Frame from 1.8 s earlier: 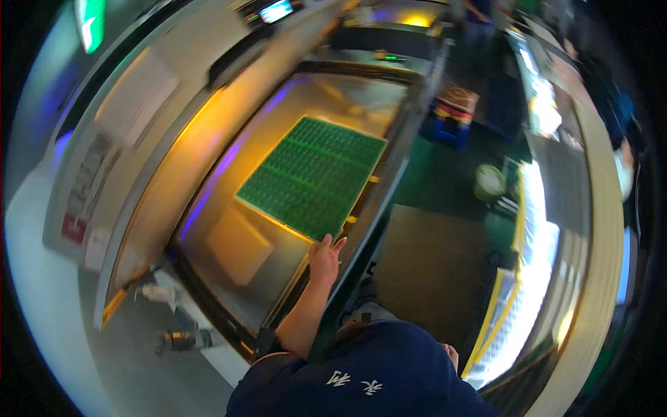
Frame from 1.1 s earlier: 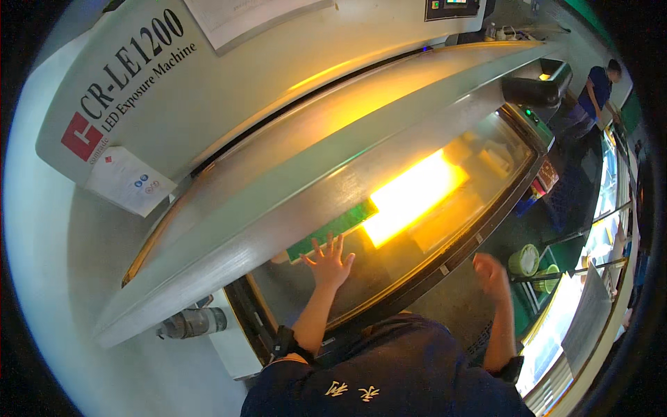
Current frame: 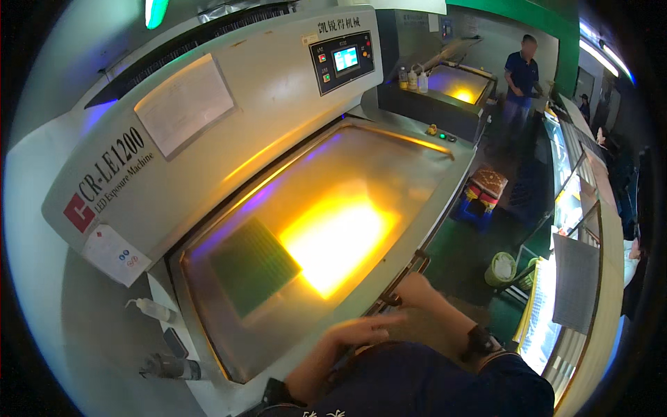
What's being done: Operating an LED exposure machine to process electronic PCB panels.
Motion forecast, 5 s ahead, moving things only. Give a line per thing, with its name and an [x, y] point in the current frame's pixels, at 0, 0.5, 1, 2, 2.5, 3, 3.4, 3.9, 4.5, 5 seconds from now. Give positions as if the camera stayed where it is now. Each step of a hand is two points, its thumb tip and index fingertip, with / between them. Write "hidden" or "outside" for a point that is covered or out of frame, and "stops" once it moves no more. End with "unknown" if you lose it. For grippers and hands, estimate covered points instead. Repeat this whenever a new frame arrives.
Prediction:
upper exposure frame lid with handle: [313, 240] [323, 253] [323, 259] stops
yellow squeegee: hidden hidden hidden hidden hidden [406, 331] [322, 333] [240, 261] [229, 250] [298, 327]
left hand: [387, 335]/[400, 321] [320, 307]/[305, 290] [315, 304]/[303, 289] [390, 304]/[379, 302] [387, 323]/[378, 322] [372, 369]/[373, 355] [299, 374]/[292, 348] [214, 285]/[217, 274] [207, 277]/[206, 257] [272, 360]/[272, 336]
right hand: [399, 304]/[404, 295] [401, 311]/[403, 304] [422, 254]/[415, 251] [473, 330]/[469, 328] [469, 312]/[465, 306] [444, 299]/[423, 294] [350, 309]/[336, 305] [268, 243]/[252, 242] [255, 235]/[241, 232] [333, 309]/[314, 301]

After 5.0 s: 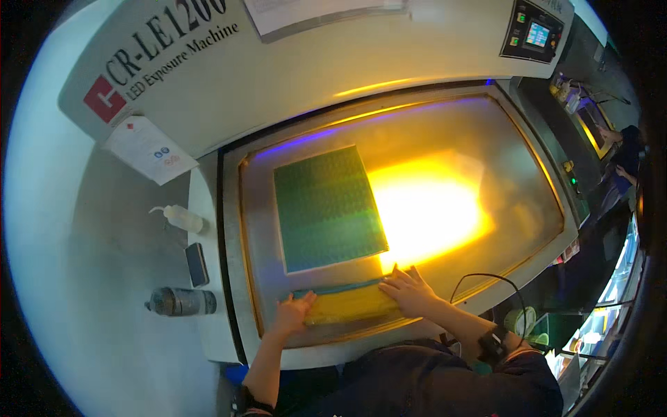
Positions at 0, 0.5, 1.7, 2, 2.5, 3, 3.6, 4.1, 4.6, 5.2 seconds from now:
yellow squeegee: [349, 302] [382, 307] [343, 185] [379, 297] [431, 271] [456, 265] [354, 285] [336, 171] [403, 304] [446, 281]
left hand: [302, 319]/[315, 294] [337, 330]/[346, 304] [301, 205]/[309, 183] [333, 328]/[340, 302] [403, 324]/[405, 294] [425, 309]/[426, 278] [300, 308]/[311, 282] [304, 204]/[304, 183] [355, 320]/[368, 299] [429, 325]/[419, 301]
right hand: [397, 304]/[382, 285] [432, 296]/[420, 284] [390, 180]/[371, 168] [422, 301]/[411, 278] [558, 197]/[569, 190] [565, 196]/[575, 188] [503, 311]/[516, 296] [476, 324]/[493, 307] [448, 292]/[438, 272] [482, 260]/[472, 256]

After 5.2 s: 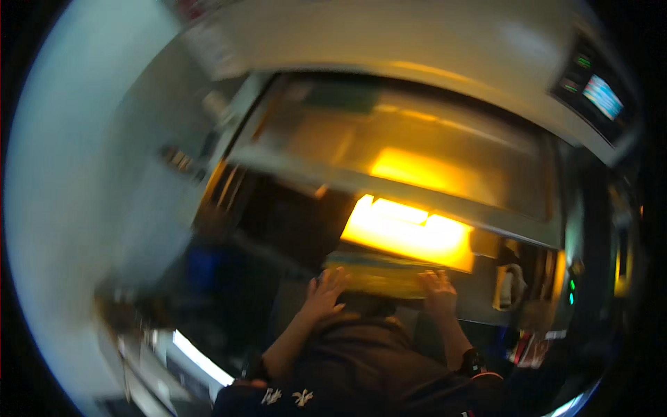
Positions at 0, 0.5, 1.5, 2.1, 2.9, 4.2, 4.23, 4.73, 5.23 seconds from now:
yellow squeegee: [384, 278] [406, 275] hidden hidden hidden hidden hidden hidden hidden
lower exposure frame lid with handle: hidden [390, 157] [377, 191] [341, 181] [396, 150] [353, 54] stops
dark PCB panel: hidden hidden [295, 166] [318, 190] [344, 216] outside outside outside outside
left hand: [343, 306]/[347, 277] [313, 341]/[311, 324] [257, 273]/[270, 262] [161, 213]/[184, 174] [133, 165]/[166, 126] [283, 260]/[300, 233] [283, 259]/[299, 232] [276, 265]/[295, 243] [288, 271]/[303, 253]
right hand: [429, 287]/[423, 275] [443, 296]/[444, 276] [354, 309]/[377, 312] [303, 261]/[311, 240] [367, 241]/[395, 240] [240, 390]/[245, 387] [237, 393]/[243, 390] [233, 406]/[238, 400] [253, 363]/[257, 357]

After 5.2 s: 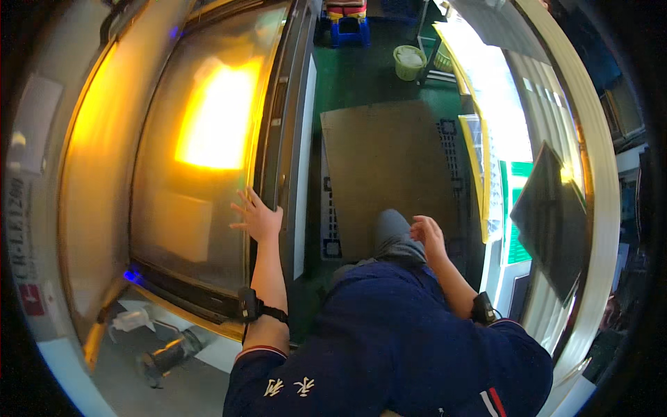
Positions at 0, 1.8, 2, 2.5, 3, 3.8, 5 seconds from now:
right hand: [424, 219]/[415, 219] [415, 282]/[415, 278] [408, 276]/[407, 272] [405, 278]/[404, 274] [406, 302]/[406, 298] [377, 282]/[377, 274] [370, 290]/[371, 281]

